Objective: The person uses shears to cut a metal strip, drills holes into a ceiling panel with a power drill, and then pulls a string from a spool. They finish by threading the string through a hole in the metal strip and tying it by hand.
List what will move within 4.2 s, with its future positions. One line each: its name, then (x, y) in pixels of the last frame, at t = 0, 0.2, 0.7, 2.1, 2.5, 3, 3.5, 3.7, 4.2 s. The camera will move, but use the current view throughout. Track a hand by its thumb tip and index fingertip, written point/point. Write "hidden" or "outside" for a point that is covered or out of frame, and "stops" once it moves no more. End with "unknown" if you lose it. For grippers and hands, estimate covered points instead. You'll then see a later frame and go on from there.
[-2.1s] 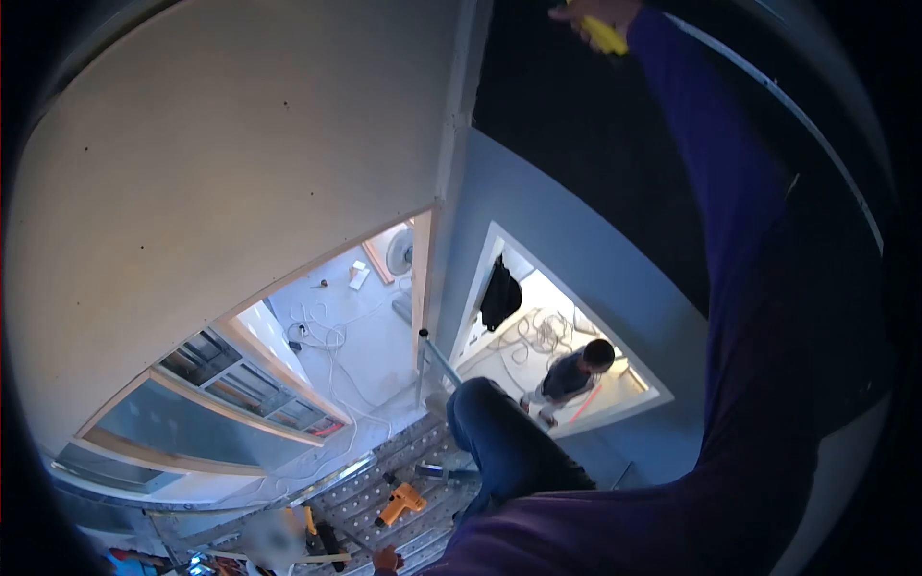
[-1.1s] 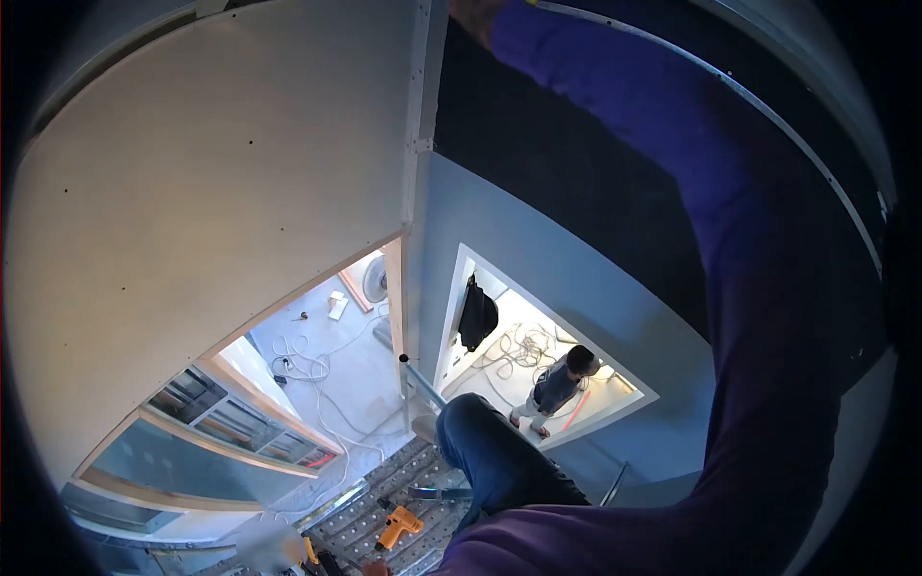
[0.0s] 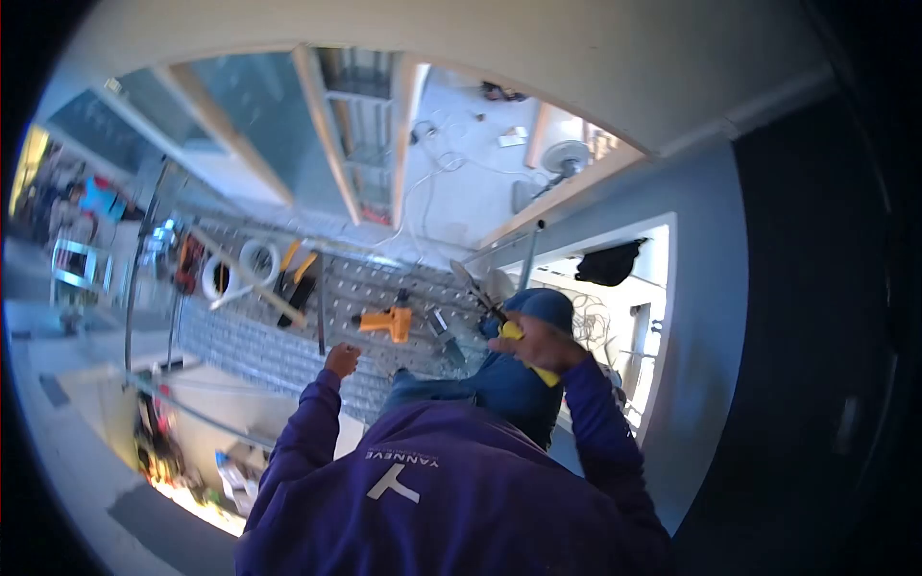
yellow-handled metal shears: (504, 324) (475, 366) (474, 349) (486, 420) (443, 399) (385, 393) (368, 340) (359, 332) (326, 317)
left hand: (359, 346)/(355, 356) (350, 384)/(346, 392) (336, 402)/(333, 410) (329, 428)/(326, 435) (326, 480)/(328, 485) (250, 462)/(258, 472) (230, 449)/(238, 460) (232, 448)/(239, 460) (234, 430)/(239, 439)
right hand: (491, 344)/(501, 325) (463, 383)/(463, 372) (482, 368)/(465, 345) (467, 440)/(490, 410) (431, 417)/(446, 385) (360, 385)/(375, 381) (350, 328)/(373, 325) (341, 324)/(366, 322) (316, 316)/(347, 304)

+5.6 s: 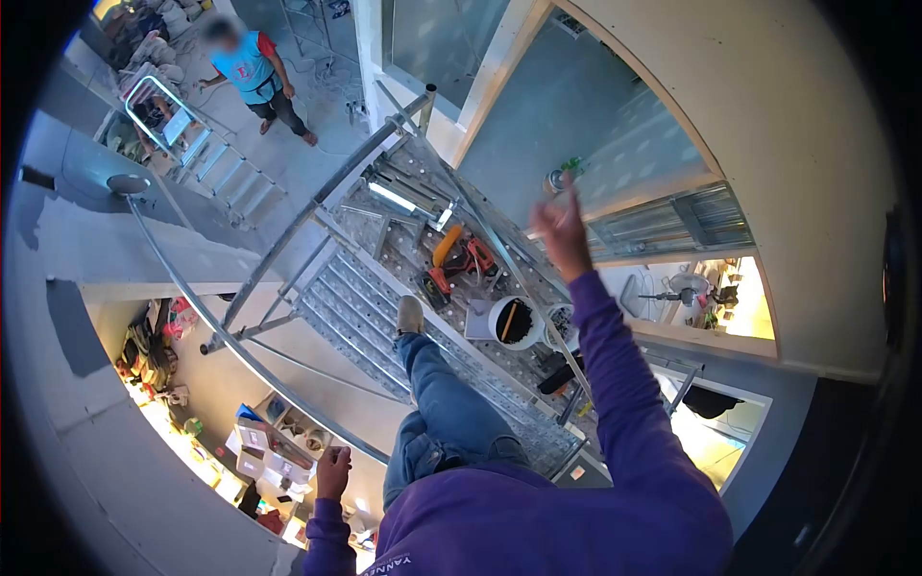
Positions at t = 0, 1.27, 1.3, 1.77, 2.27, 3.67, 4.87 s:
red and black cordless drill: (468, 262) (468, 268) (471, 266) (476, 284) (571, 479) outside hidden
left hand: (347, 448)/(347, 454) (277, 382)/(281, 391) (277, 382)/(281, 391) (280, 362)/(278, 374) (330, 281)/(325, 278) (669, 509)/(670, 505) outside
right hand: (535, 206)/(562, 181) (449, 267)/(454, 275) (450, 268)/(454, 275) (454, 296)/(457, 300) (550, 472)/(554, 460) outside unknown

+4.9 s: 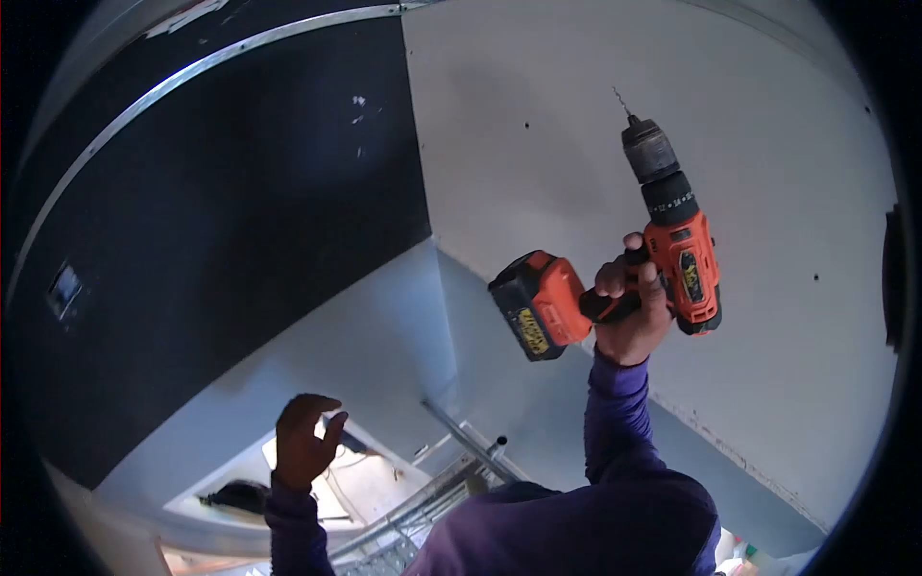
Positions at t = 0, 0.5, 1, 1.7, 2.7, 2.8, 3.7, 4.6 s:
red and black cordless drill: (663, 266) (673, 246) (673, 256) (673, 262) (673, 266) (675, 267) (684, 264) (406, 194)
left hand: (345, 418)/(336, 410) (446, 144)/(442, 107) (608, 40)/(584, 35) (609, 60)/(596, 64) (618, 68)/(607, 72) (628, 69)/(611, 72) (625, 61)/(609, 63) (394, 40)/(380, 45)
right hand: (652, 268)/(649, 232) (650, 247)/(642, 207) (648, 244)/(648, 215) (649, 243)/(640, 215) (649, 243)/(641, 219) (650, 241)/(639, 221) (650, 240)/(646, 215) (420, 182)/(419, 151)

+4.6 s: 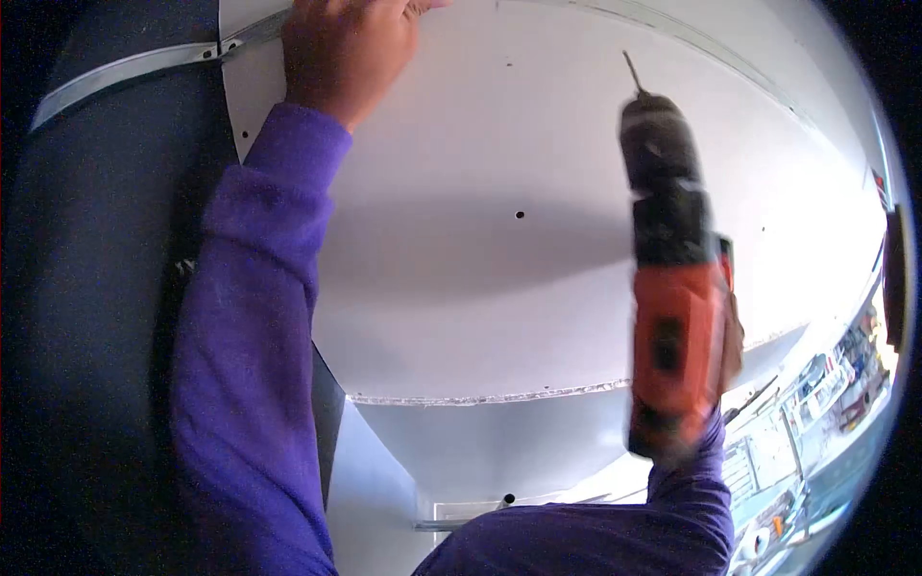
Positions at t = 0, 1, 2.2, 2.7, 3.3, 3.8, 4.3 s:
red and black cordless drill: (677, 310) (466, 198) (463, 201) (458, 194) stops
right hand: (649, 284)/(673, 239) (503, 189)/(487, 128) (497, 194)/(486, 129) (495, 187)/(486, 123) (495, 193)/(482, 120) (492, 197)/(484, 115) (497, 191)/(487, 101)

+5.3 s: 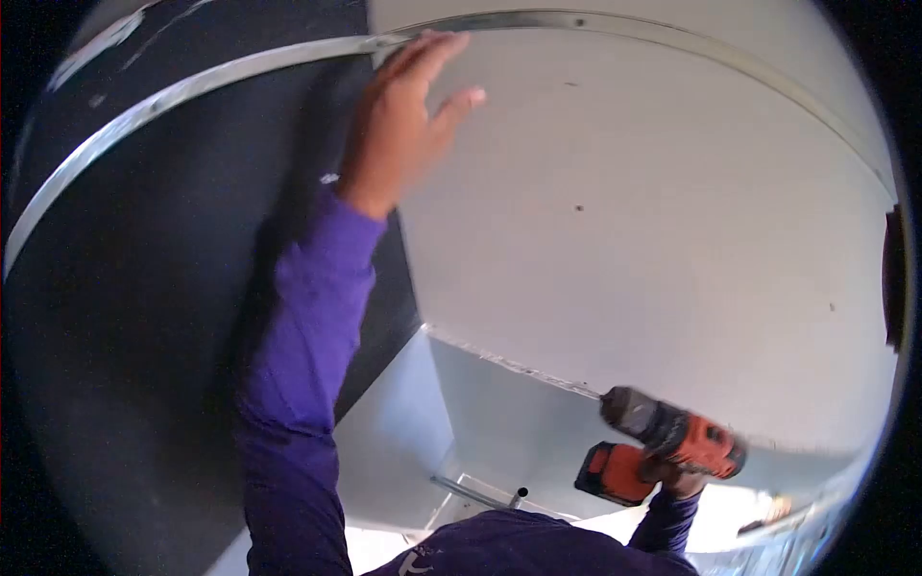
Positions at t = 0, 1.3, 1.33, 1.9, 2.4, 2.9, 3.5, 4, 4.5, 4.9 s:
red and black cordless drill: (680, 446) outside outside outside outside outside hidden hidden hidden hidden
left hand: (471, 95)/(458, 54) outside outside outside outside unknown
right hand: (655, 444)/(664, 426) outside outside outside outside outside unknown

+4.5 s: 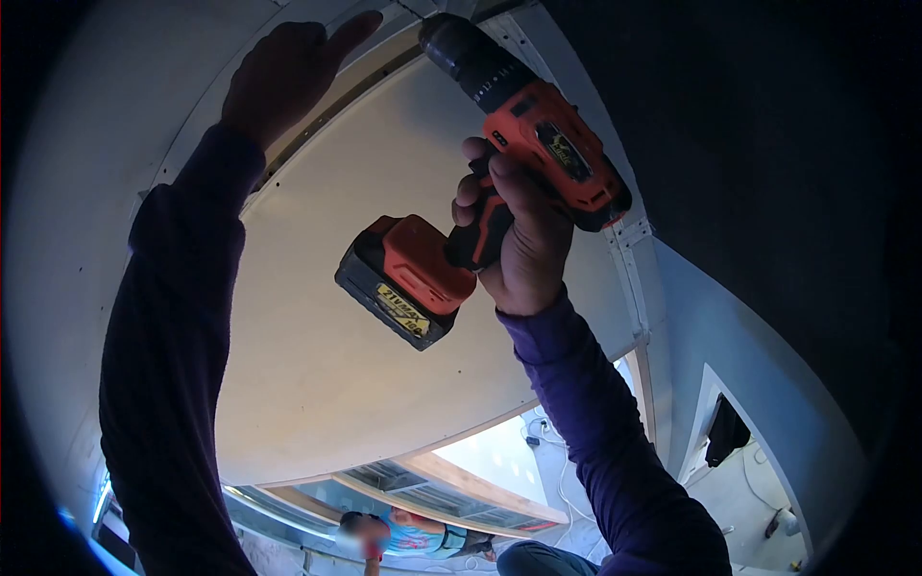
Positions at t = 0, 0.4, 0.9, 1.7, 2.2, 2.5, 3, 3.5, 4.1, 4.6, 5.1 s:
red and black cordless drill: (521, 161) (523, 157) (532, 169) (531, 195) (516, 199) (538, 293) outside hidden hidden hidden hidden
left hand: (318, 56)/(368, 20) (330, 52)/(367, 21) (322, 53)/(345, 23) (310, 50)/(364, 6) (309, 58)/(354, 15) (327, 63)/(326, 22) outside outside outside outside unknown
right hand: (507, 159)/(497, 144) (505, 161)/(499, 140) (509, 166)/(496, 152) (486, 185)/(483, 191) (456, 187)/(457, 201) (487, 293)/(490, 278) outside unknown

